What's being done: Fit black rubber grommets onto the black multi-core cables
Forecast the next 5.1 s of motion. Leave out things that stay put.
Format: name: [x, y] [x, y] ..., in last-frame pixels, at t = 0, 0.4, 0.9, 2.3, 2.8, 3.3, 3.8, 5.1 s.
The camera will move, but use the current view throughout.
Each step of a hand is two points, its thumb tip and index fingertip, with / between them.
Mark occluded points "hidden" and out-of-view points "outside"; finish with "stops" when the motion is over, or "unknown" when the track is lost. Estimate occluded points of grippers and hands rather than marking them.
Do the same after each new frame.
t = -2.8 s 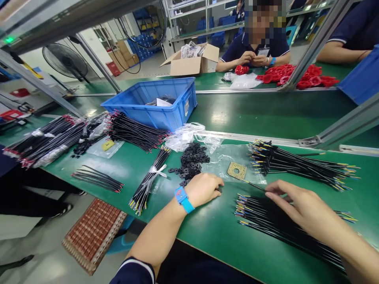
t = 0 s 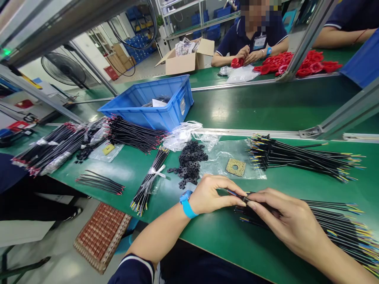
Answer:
black multi-core cable: [281, 215] [280, 213] [309, 200] hidden hidden hidden hidden hidden
black rubber grommet: [246, 199] [245, 200] [272, 183] hidden hidden hidden hidden hidden
black rubber grommet: hidden hidden hidden hidden hidden [203, 177] [211, 169] [230, 186]
left hand: [249, 205]/[246, 198] [250, 207]/[247, 199] [194, 156]/[192, 157] [198, 166]/[198, 163] [199, 166]/[198, 166] [210, 181]/[205, 178] [218, 175]/[213, 168] [236, 195]/[228, 184]
right hand: [252, 201]/[246, 202] [251, 202]/[244, 202] [280, 189]/[275, 185] unknown

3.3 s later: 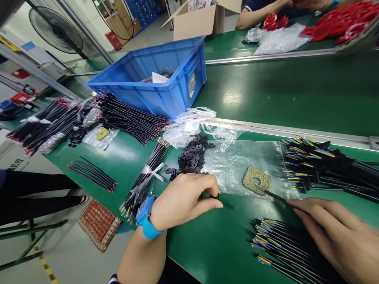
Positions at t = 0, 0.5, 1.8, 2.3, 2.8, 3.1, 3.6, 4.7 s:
black multi-core cable: [320, 221] [329, 224] hidden outside outside outside outside hidden
black rubber grommet: [214, 196] [227, 188] [260, 231] [278, 245] [284, 260] [287, 260] [309, 260] hidden
left hand: [224, 204]/[217, 198] [238, 202]/[231, 187] [278, 262]/[254, 220] outside/[272, 237] [300, 282]/[283, 252] outside/[288, 255] [247, 220]/[237, 195] [218, 204]/[214, 197]
right hand: [302, 220]/[290, 203] [318, 227]/[297, 203] unknown

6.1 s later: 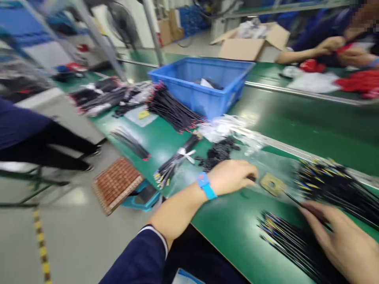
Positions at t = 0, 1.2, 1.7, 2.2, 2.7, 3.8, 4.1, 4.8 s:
black multi-core cable: [326, 223] [372, 255] [369, 262] [366, 268] [354, 270] outside hidden hidden
black rubber grommet: [253, 178] [281, 189] [282, 191] [289, 210] [300, 229] [377, 179] hidden hidden
left hand: [257, 185]/[257, 182] [293, 202]/[274, 186] [295, 199]/[273, 186] [301, 225]/[286, 207] [306, 239]/[295, 225] [230, 169]/[232, 166] [229, 172]/[232, 172] [243, 171]/[246, 170]
right hand: [302, 216]/[299, 207] [333, 235]/[346, 218] [336, 241]/[335, 223] [321, 234]/[319, 226] [315, 237]/[304, 231] outside [354, 217]/[340, 211] [316, 228]/[313, 230]

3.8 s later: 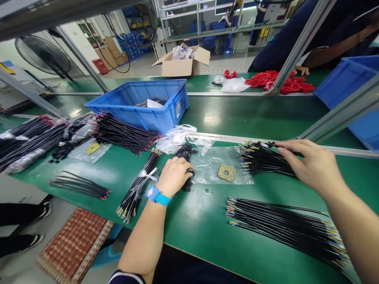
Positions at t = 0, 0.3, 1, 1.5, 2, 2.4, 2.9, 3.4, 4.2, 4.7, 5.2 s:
black multi-core cable: hidden hidden [279, 202] [278, 197] [271, 196] [268, 199] [271, 199] [273, 202] [269, 213] [269, 213] [297, 171]
black rubber grommet: hidden hidden [198, 170] [202, 171] [216, 170] [219, 174] [222, 180] [222, 182] [237, 198] [238, 200] [270, 168]
left hand: [191, 174]/[192, 170] [191, 176]/[194, 175] [198, 172]/[200, 170] [202, 173]/[204, 171] [219, 173]/[214, 170] [224, 177]/[220, 174] [228, 187]/[222, 179] [227, 188]/[223, 180] [241, 202]/[236, 196] [244, 205]/[240, 200] [187, 166]/[185, 161]
right hand: [280, 148]/[276, 145] [267, 176]/[263, 174] [256, 195]/[257, 197] [251, 186]/[246, 184] [255, 188]/[247, 177] [255, 194]/[243, 183] [263, 198]/[246, 189] [264, 199]/[247, 191] [247, 201]/[240, 200] [244, 201]/[238, 202] [280, 175]/[273, 170]

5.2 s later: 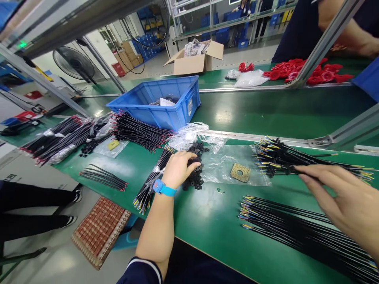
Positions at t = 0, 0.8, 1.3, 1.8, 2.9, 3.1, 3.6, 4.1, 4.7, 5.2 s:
black multi-core cable: [326, 173] [327, 177] [319, 191] [314, 185] [296, 214] [294, 215] [314, 191] [312, 186] stops
black rubber grommet: [290, 169] [282, 167] [272, 187] [269, 178] [260, 203] [258, 202] [274, 183] [268, 181] stops
black multi-core cable: hidden hidden hidden hidden hidden hidden hidden hidden [302, 208] [290, 203]
black rubber grommet: hidden hidden hidden hidden hidden hidden [228, 197] [227, 199] [225, 181] [226, 178]
left hand: [197, 163]/[196, 158] [198, 166]/[198, 165] [237, 201]/[237, 198] [229, 197]/[227, 199] [265, 212]/[257, 202] [263, 211]/[255, 202] [241, 189]/[237, 183] [229, 202]/[230, 200] [229, 187]/[230, 183] [230, 183]/[229, 179]
right hand: [303, 177]/[294, 171] [293, 171]/[293, 170] [291, 197]/[286, 195] [293, 183]/[292, 185] [270, 205]/[262, 199] [269, 205]/[261, 200] [283, 189]/[276, 184] [274, 202]/[271, 203] [267, 194]/[266, 193] [264, 188]/[255, 183]

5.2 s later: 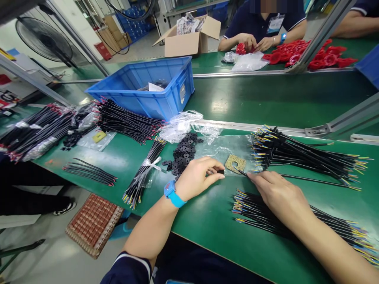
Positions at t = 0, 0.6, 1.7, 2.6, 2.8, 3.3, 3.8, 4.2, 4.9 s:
black multi-core cable: [284, 195] [287, 201] [287, 213] [312, 179] [309, 175] [314, 185] stops
black rubber grommet: [221, 171] [230, 170] [245, 193] [276, 173] [272, 171] [271, 178] [271, 178] [271, 178] hidden
left hand: [224, 176]/[224, 172] [235, 175]/[227, 168] [252, 200]/[244, 190] [191, 152]/[189, 151] [196, 173]/[193, 166] [194, 176]/[193, 174] [205, 176]/[205, 170] [215, 193]/[219, 191] [210, 188]/[220, 189]
right hand: [259, 180]/[251, 175] [266, 190]/[258, 177] [260, 199]/[255, 196] [284, 178]/[281, 171] [286, 170]/[286, 164] [268, 199]/[268, 201] [262, 198]/[259, 196] [264, 199]/[266, 202] [264, 184]/[251, 179]

